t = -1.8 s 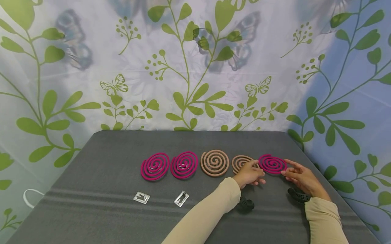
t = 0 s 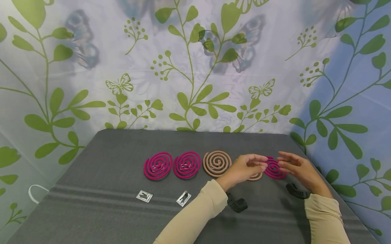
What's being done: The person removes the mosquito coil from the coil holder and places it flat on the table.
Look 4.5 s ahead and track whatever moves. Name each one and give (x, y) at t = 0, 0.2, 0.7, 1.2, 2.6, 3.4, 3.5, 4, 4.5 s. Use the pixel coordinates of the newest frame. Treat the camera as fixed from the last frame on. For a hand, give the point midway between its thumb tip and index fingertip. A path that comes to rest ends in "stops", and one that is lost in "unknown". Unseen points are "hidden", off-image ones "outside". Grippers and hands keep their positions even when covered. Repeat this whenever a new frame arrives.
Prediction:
left hand: (271, 165) (267, 164) (256, 165) (238, 162) (210, 154) (207, 158) (206, 159) stops
right hand: (281, 159) (278, 156) (270, 155) (259, 156) (236, 164) (230, 163) (229, 164) (230, 166) (229, 167)

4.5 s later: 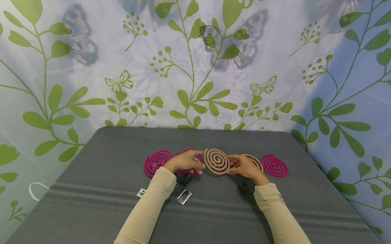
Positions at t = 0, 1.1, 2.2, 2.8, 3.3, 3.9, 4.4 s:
tan mosquito coil: (216, 161) (218, 156) (218, 156) (216, 166) (214, 175) (212, 183) (211, 189)
left hand: (207, 160) (208, 155) (210, 152) (207, 163) (205, 173) (203, 181) (201, 187)
right hand: (230, 165) (232, 158) (233, 158) (230, 167) (228, 175) (227, 183) (226, 187)

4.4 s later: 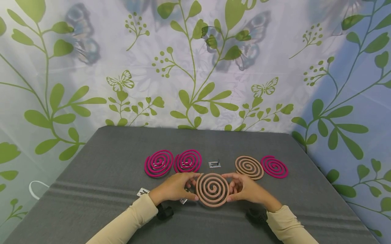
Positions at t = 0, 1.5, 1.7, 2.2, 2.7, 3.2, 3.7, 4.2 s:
tan mosquito coil: (212, 190) (212, 198) stops
left hand: (202, 188) (198, 188) (197, 186) (193, 176) (190, 166) (185, 162) (183, 162) (181, 162)
right hand: (227, 188) (227, 189) (226, 188) (223, 180) (217, 173) (211, 167) (204, 162) (200, 160)

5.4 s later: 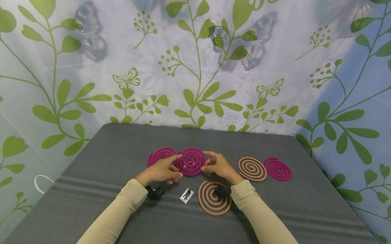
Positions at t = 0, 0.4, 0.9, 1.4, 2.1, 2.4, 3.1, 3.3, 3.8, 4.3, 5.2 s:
pink mosquito coil: (191, 162) (192, 160) (195, 159) (198, 160) (207, 164) (210, 167) (220, 177) (223, 179) (232, 185) (241, 190) (251, 193)
left hand: (185, 166) (183, 162) (184, 160) (189, 159) (197, 162) (201, 165) (211, 174) (214, 176) (223, 183) (231, 188) (242, 192)
right hand: (205, 161) (206, 159) (210, 158) (213, 160) (221, 164) (226, 167) (238, 175) (240, 177) (249, 182) (257, 186) (267, 190)

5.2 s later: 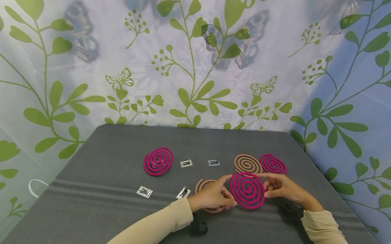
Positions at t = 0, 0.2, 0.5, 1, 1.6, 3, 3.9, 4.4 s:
left hand: (238, 189) (239, 190) (238, 190) (237, 191) (237, 191) (230, 189) (213, 173) (201, 164)
right hand: (262, 186) (263, 186) (262, 187) (262, 189) (263, 188) (254, 180) (243, 171) (234, 169)

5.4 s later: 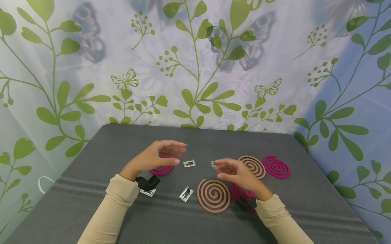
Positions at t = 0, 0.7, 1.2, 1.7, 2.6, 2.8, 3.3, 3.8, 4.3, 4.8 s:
pink mosquito coil: (162, 161) (162, 161) (162, 161) (162, 161) (162, 161) (162, 161) (162, 161) (161, 161) (162, 157) (161, 152)
left hand: (185, 155) (168, 145) (163, 146) (158, 148) (151, 151) (149, 153) (149, 158) (150, 159) (151, 154) (151, 151)
right hand: (219, 170) (205, 170) (200, 168) (195, 165) (183, 163) (180, 162) (178, 160) (176, 159) (177, 157) (177, 153)

